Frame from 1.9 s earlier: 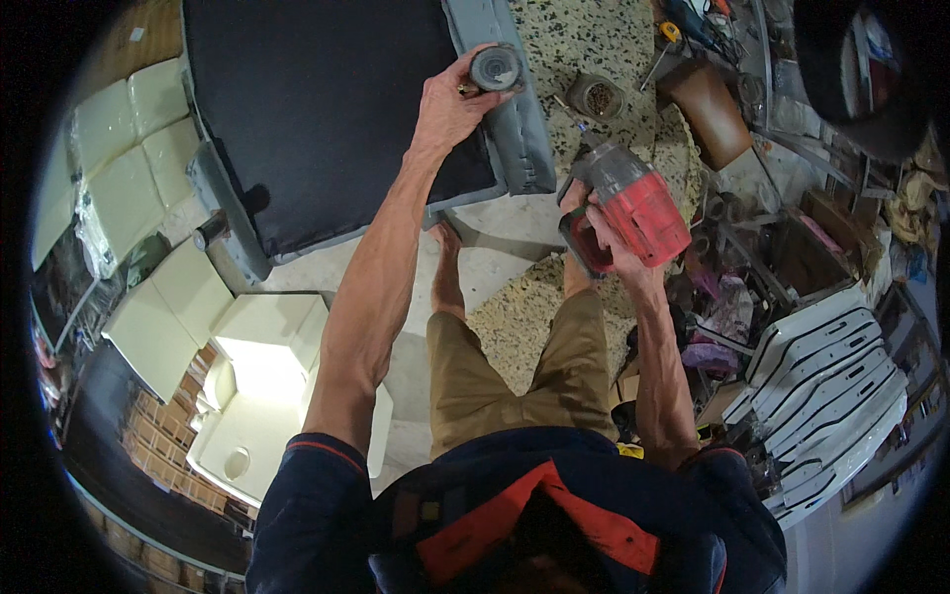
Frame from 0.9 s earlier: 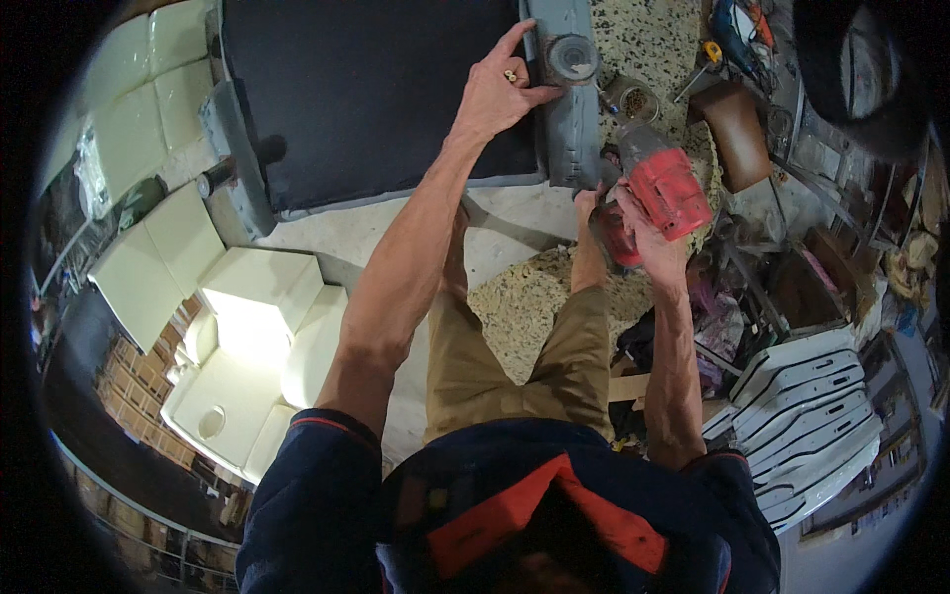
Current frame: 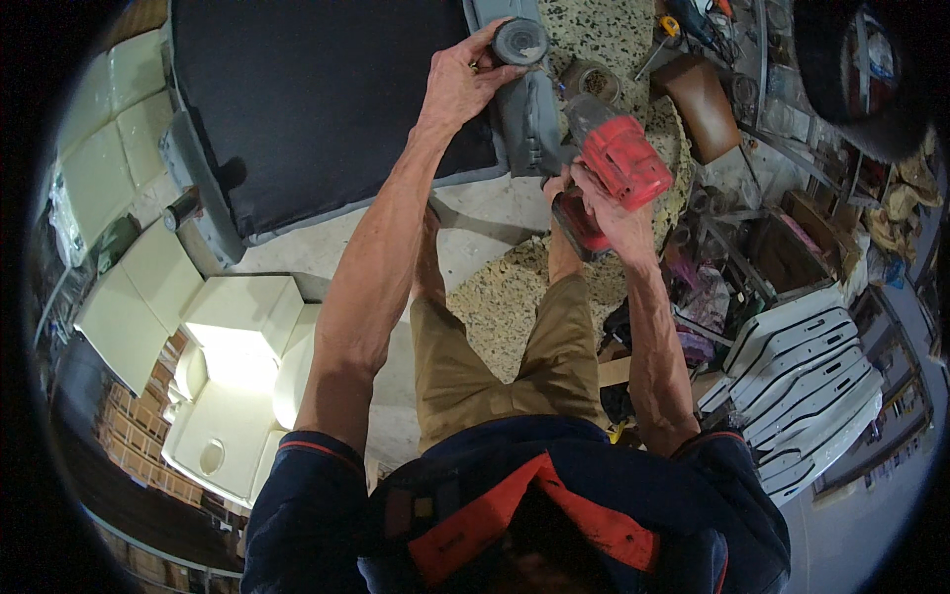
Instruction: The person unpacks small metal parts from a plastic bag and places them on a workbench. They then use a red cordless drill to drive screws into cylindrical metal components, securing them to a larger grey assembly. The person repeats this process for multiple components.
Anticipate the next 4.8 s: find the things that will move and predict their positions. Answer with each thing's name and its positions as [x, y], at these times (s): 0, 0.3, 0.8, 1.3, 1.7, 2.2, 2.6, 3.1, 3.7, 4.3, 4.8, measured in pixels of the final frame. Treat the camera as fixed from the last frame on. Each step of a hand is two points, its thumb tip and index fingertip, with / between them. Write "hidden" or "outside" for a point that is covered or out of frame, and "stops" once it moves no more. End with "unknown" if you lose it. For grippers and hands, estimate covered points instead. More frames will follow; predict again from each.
red cordless drill: [615, 165] [614, 160] [623, 114] [611, 107] [618, 109] [618, 105] [608, 99] [628, 153] [604, 200] [601, 191] [583, 198]
small metal screw: hidden hidden hidden hidden hidden hidden hidden hidden [481, 120] [493, 118] [511, 115]
left hand: [521, 71]/[511, 25] [520, 72]/[510, 24] [518, 73]/[515, 24] [515, 72]/[511, 28] [517, 71]/[511, 25] [519, 72]/[513, 26] [526, 72]/[515, 23] [453, 101]/[459, 92] [471, 106]/[472, 105] [476, 113]/[489, 115] [508, 101]/[509, 110]
right hand: [576, 172]/[581, 162] [576, 174]/[580, 152] [591, 147]/[599, 121] [596, 137]/[603, 117] [589, 141]/[595, 117] [597, 132]/[602, 112] [595, 137]/[598, 122] [587, 179]/[592, 168] [559, 227]/[564, 217] [552, 217]/[560, 210] [559, 215]/[557, 193]

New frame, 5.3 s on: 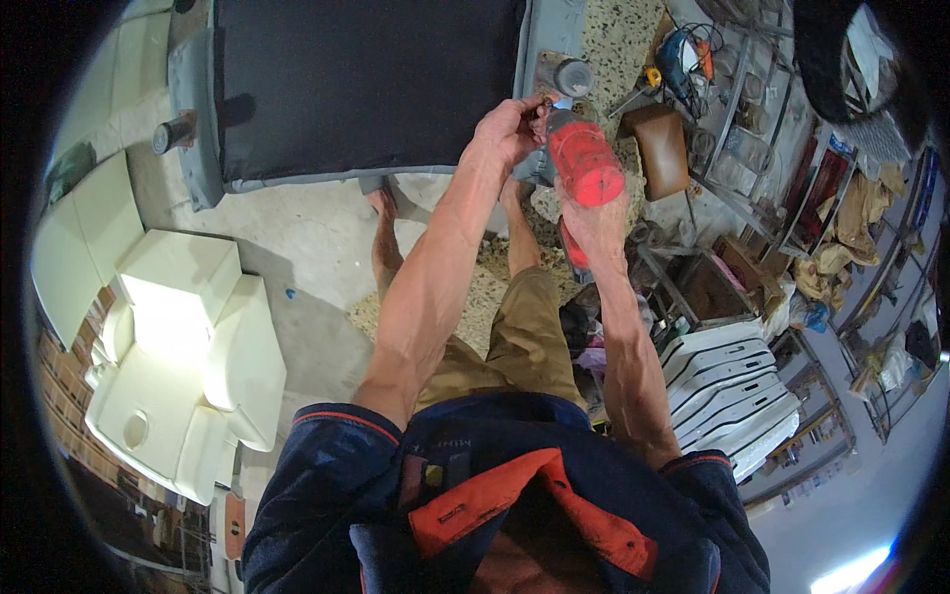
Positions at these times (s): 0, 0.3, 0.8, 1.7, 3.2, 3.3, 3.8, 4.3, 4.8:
red cordless drill: [583, 163] [584, 153] [581, 136] [575, 145] [574, 241] [585, 234] [642, 221] [642, 115] [634, 105]
small metal screw: hidden hidden hidden hidden [487, 150] [508, 150] [594, 131] hidden hidden
left hand: [539, 101]/[553, 99] [540, 98]/[555, 98] [539, 97]/[547, 106] [536, 102]/[540, 106] [472, 127]/[483, 142] [493, 127]/[502, 142] [589, 120]/[589, 130] [572, 79]/[572, 72] [566, 78]/[567, 69]
right hand: [561, 183]/[572, 161] [569, 173]/[571, 156] [573, 158]/[578, 145] [568, 159]/[577, 160] [528, 260]/[531, 249] [541, 258]/[544, 242] [627, 235]/[628, 209] [631, 138]/[632, 114] [628, 125]/[628, 112]

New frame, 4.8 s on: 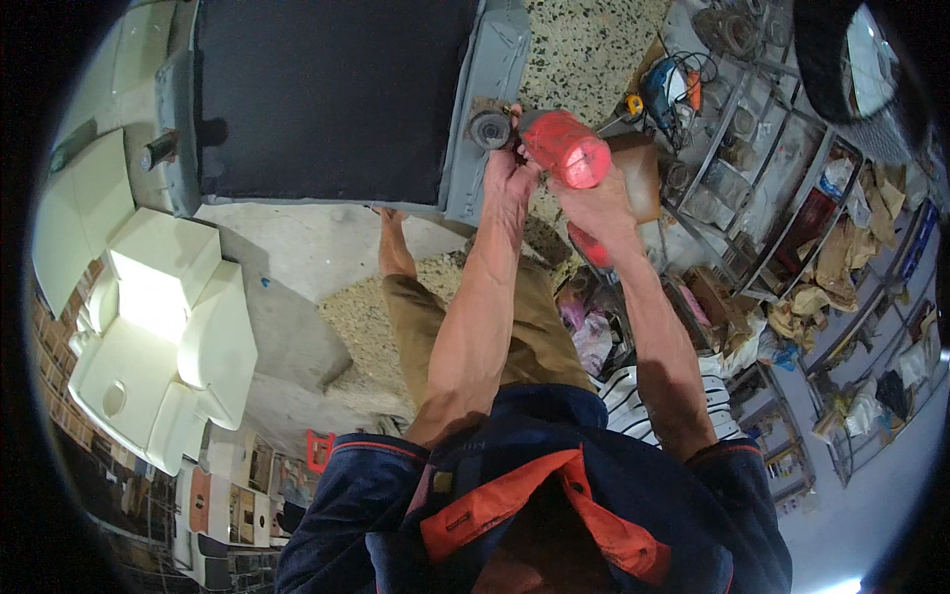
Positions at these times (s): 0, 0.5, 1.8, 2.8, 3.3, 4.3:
red cordless drill: [567, 153] [561, 146] [566, 143] [589, 140] [583, 140] [570, 121]
small metal screw: hidden hidden hidden [457, 93] [462, 92] [478, 83]
left hand: [510, 118]/[514, 107] [513, 122]/[518, 109] [454, 180]/[461, 176] [437, 88]/[443, 81] [447, 74]/[459, 68] [471, 68]/[477, 71]
right hand: [555, 174]/[562, 158] [554, 168]/[562, 158] [558, 167]/[563, 152] [550, 170]/[554, 160] [545, 171]/[550, 152] [560, 156]/[560, 122]

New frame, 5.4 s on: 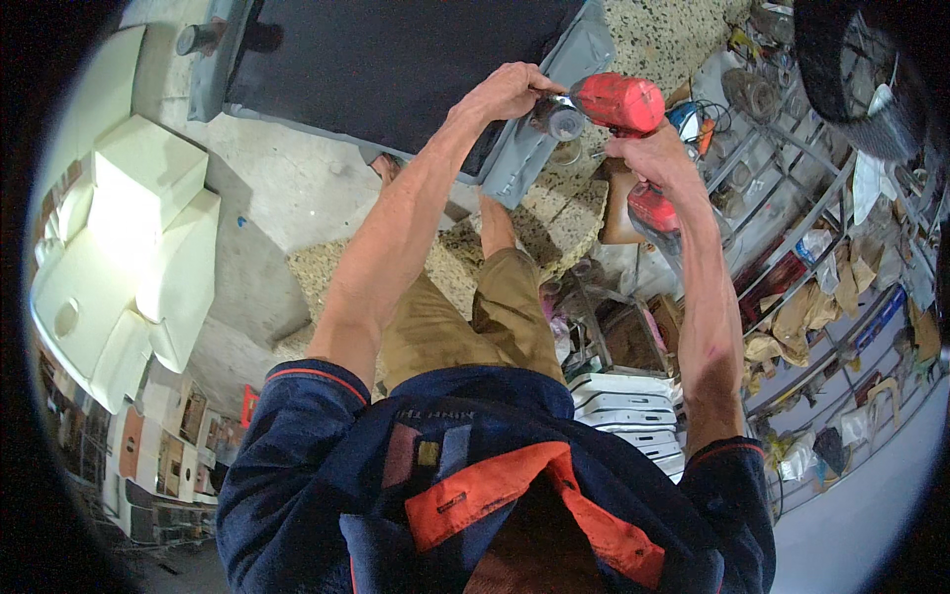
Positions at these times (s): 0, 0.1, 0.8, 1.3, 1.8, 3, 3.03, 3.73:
red cordless drill: [620, 107] [618, 106] [635, 100] [627, 101] [626, 107] [659, 238] [660, 241] [419, 238]
left hand: [528, 93]/[564, 90] [533, 96]/[562, 92] [646, 79]/[625, 66] [642, 67]/[625, 77] [644, 82]/[629, 89] [521, 80]/[528, 71] [520, 79]/[525, 72] [342, 142]/[341, 138]
right hand: [613, 149]/[619, 134] [616, 145]/[620, 130] [612, 133]/[605, 94] [612, 136]/[613, 107] [608, 142]/[610, 111] [625, 241]/[624, 234] [620, 248]/[619, 240] [378, 250]/[386, 238]

